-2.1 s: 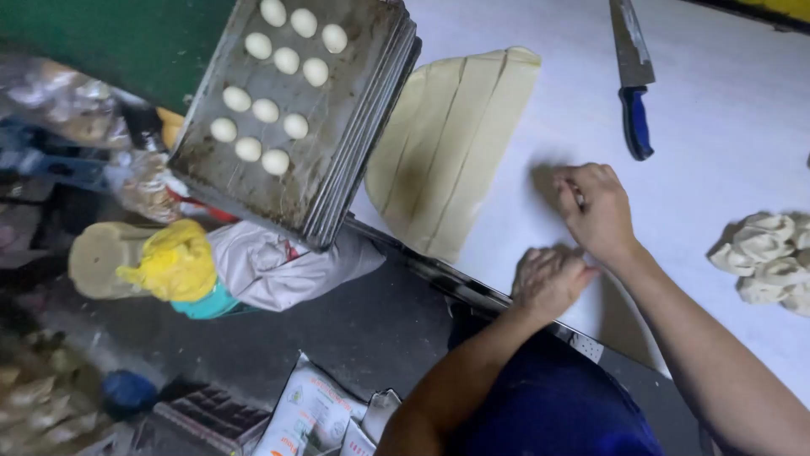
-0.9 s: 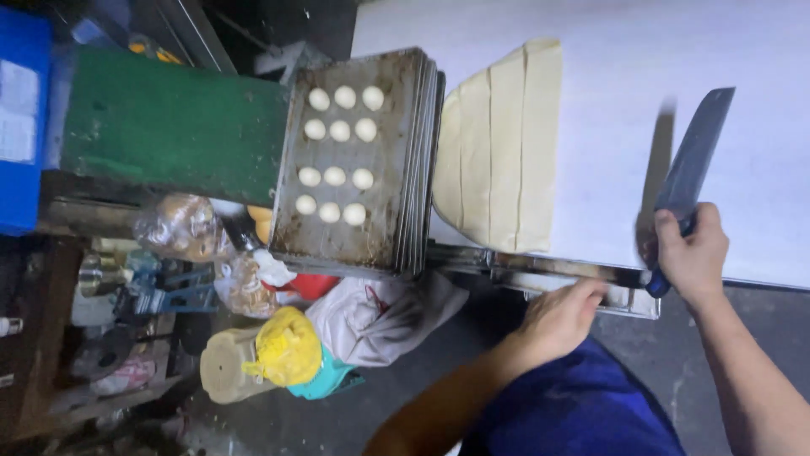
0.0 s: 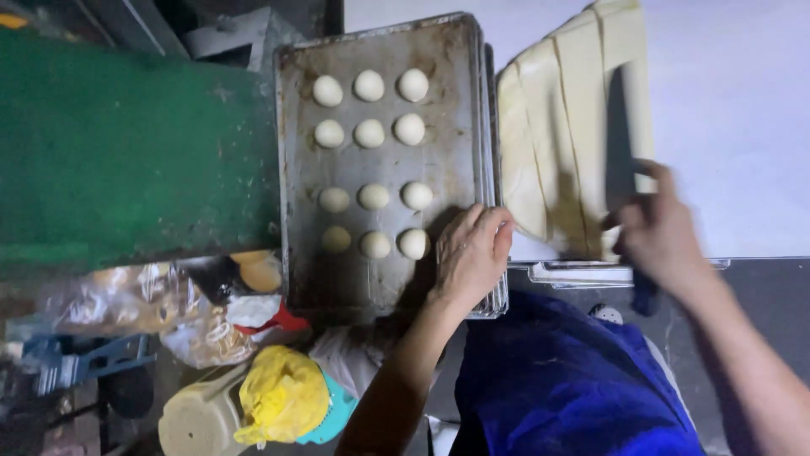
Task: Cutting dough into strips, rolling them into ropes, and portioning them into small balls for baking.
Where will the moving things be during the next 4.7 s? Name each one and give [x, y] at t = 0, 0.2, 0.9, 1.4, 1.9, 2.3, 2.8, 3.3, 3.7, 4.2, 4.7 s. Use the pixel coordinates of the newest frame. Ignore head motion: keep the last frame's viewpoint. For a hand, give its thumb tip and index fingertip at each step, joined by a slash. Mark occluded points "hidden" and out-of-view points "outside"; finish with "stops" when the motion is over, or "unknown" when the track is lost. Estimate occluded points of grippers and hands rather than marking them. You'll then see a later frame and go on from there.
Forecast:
blue-handled knife: [625, 184] [565, 164] [522, 100] [582, 309] [597, 147] [573, 93] [614, 303] [643, 194] [616, 60] [643, 283] [773, 250]
left hand: [512, 224]/[509, 221] [525, 230]/[525, 219] [512, 227]/[519, 220] [522, 232]/[519, 222] [538, 236]/[546, 223] [547, 234]/[557, 221] [558, 245]/[554, 219] [567, 260]/[579, 232] [553, 248]/[568, 230] [592, 257]/[597, 231] [602, 237]/[593, 235]
right hand: [628, 209]/[637, 165] [563, 187]/[566, 126] [530, 122]/[517, 75] [595, 356]/[581, 292] [596, 169]/[598, 110] [570, 98]/[557, 50] [612, 335]/[606, 269] [641, 213]/[653, 151] [616, 74]/[606, 40] [646, 301]/[641, 240] [789, 275]/[800, 237]

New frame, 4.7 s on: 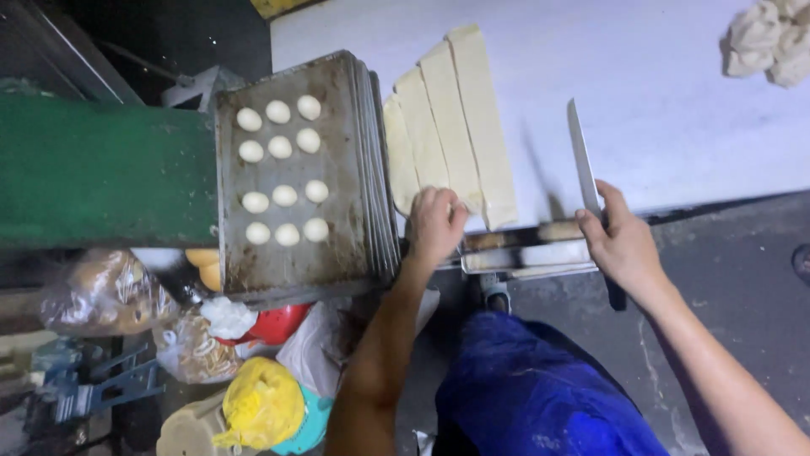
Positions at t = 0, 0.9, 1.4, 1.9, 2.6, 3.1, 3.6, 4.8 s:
blue-handled knife: [592, 203] [555, 40] stops
short dough strip: [399, 152] [405, 166] [405, 176] [508, 253] [686, 133] [672, 126] [666, 137] [684, 138]
left hand: [460, 207]/[454, 207] [367, 191]/[376, 183] [406, 143]/[408, 113] [504, 245]/[524, 225] [577, 215]/[579, 187] [599, 160]/[592, 139] [682, 148]/[664, 106] [691, 147]/[669, 133]
right hand: [578, 214]/[592, 186] [385, 131]/[382, 96] [417, 131]/[402, 118] [423, 200]/[422, 207] [729, 165]/[735, 116] [713, 145]/[731, 104] [681, 153]/[696, 101] [708, 164]/[710, 126]

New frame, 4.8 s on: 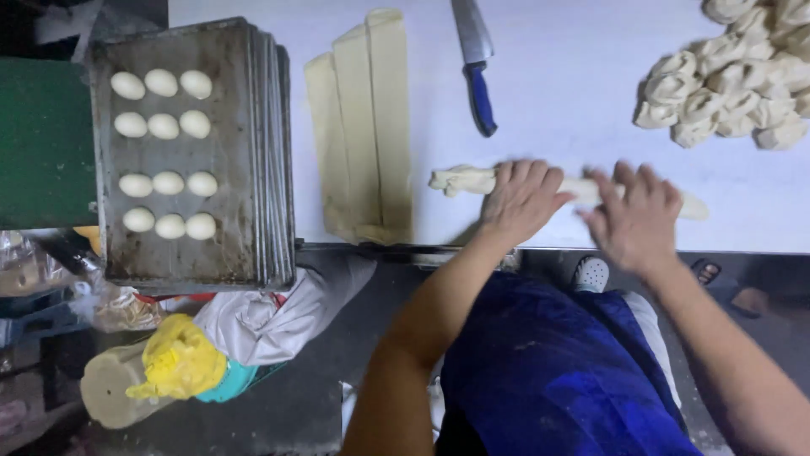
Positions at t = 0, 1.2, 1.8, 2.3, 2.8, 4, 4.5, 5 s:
short dough strip: [570, 191] [558, 185] [590, 184] [600, 168] [558, 205] [529, 201] [518, 205] [522, 199]
left hand: [568, 206]/[551, 189] [512, 171]/[502, 148] [609, 166]/[607, 139] [610, 143]/[603, 117] [652, 231]/[652, 192] [650, 161]/[624, 149] [598, 206]/[598, 176] [622, 158]/[612, 164]
right hand: [582, 223]/[593, 185] [586, 161]/[596, 137] [615, 170]/[617, 151] [624, 157]/[628, 140] [671, 223]/[688, 194] [699, 363]/[701, 364] [609, 168]/[604, 175] [646, 208]/[630, 214]

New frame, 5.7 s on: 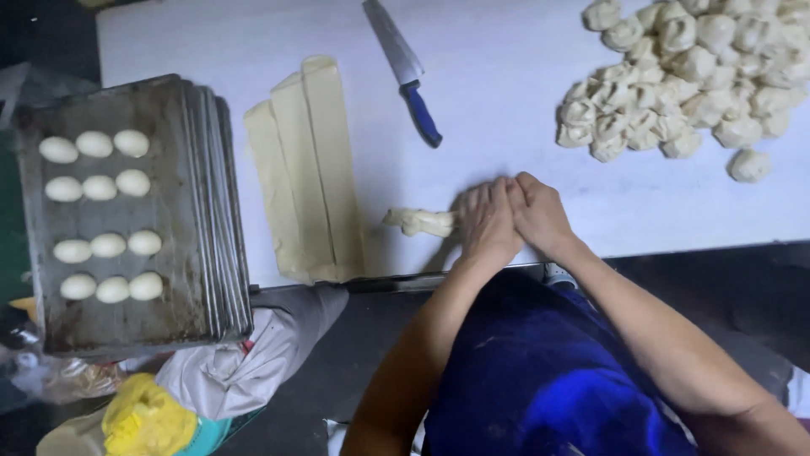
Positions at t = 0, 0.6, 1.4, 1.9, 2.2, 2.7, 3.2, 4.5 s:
short dough strip: [449, 222] [450, 220] [424, 204] [424, 223] [428, 208] [419, 211] [443, 211] [441, 186]
left hand: [518, 225]/[504, 182] [527, 211]/[498, 173] [499, 161]/[485, 164] [474, 225]/[459, 182] [489, 174]/[486, 179] [456, 213]/[448, 197] [497, 190]/[495, 194] [479, 159]/[471, 169]
right hand: [516, 179]/[515, 194] [530, 184]/[539, 162] [479, 328]/[477, 318] [471, 181]/[470, 192] [509, 204]/[505, 217] [462, 178]/[464, 177] [507, 183]/[503, 193] [498, 308]/[506, 310]

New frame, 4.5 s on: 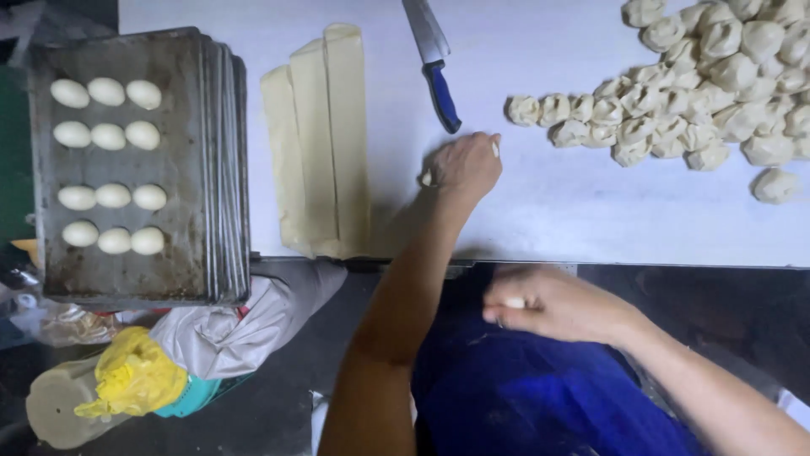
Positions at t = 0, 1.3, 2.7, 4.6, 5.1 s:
short dough strip: [456, 167] [519, 216] [517, 230] hidden hidden
long dough strip: [285, 160] [285, 160] [285, 160] [285, 160] [305, 162]
left hand: [498, 142]/[489, 153] [543, 210]/[534, 191] [483, 209]/[518, 247] [328, 165]/[330, 160] [275, 63]/[273, 65]
right hand: [501, 296]/[509, 298] [537, 176]/[539, 189] [512, 212]/[510, 212] [475, 206]/[469, 197] [405, 215]/[402, 196]

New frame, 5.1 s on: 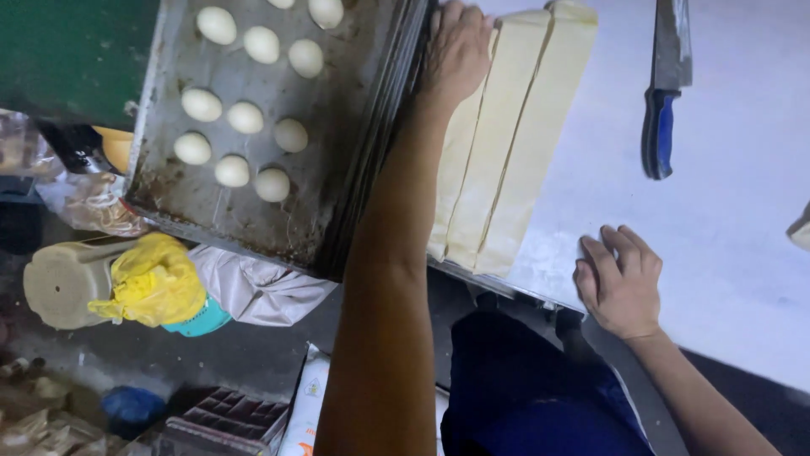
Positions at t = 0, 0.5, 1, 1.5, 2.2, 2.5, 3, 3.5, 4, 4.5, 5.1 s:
long dough strip: [456, 146] [438, 156] [327, 366] [765, 319] [751, 323] [745, 296] [750, 310] [673, 304] [660, 291] [683, 292] [680, 286]
left hand: [494, 23]/[481, 22] [443, 123]/[454, 124] [228, 312]/[197, 262] [653, 286]/[655, 257] [697, 320]/[707, 289] [702, 248]/[711, 222] [692, 314]/[761, 256] [673, 343]/[712, 277] [738, 350]/[748, 314] [785, 332]/[798, 295] [799, 354]/outside
right hand: [583, 263]/[587, 241] [549, 255]/[565, 218] [380, 396]/[359, 366] [781, 342]/[788, 310] [673, 331]/[703, 288] [698, 259]/[698, 230] [751, 354]/[799, 297] [709, 357]/[768, 299] [724, 354]/[770, 318] [786, 335]/[789, 301] outside

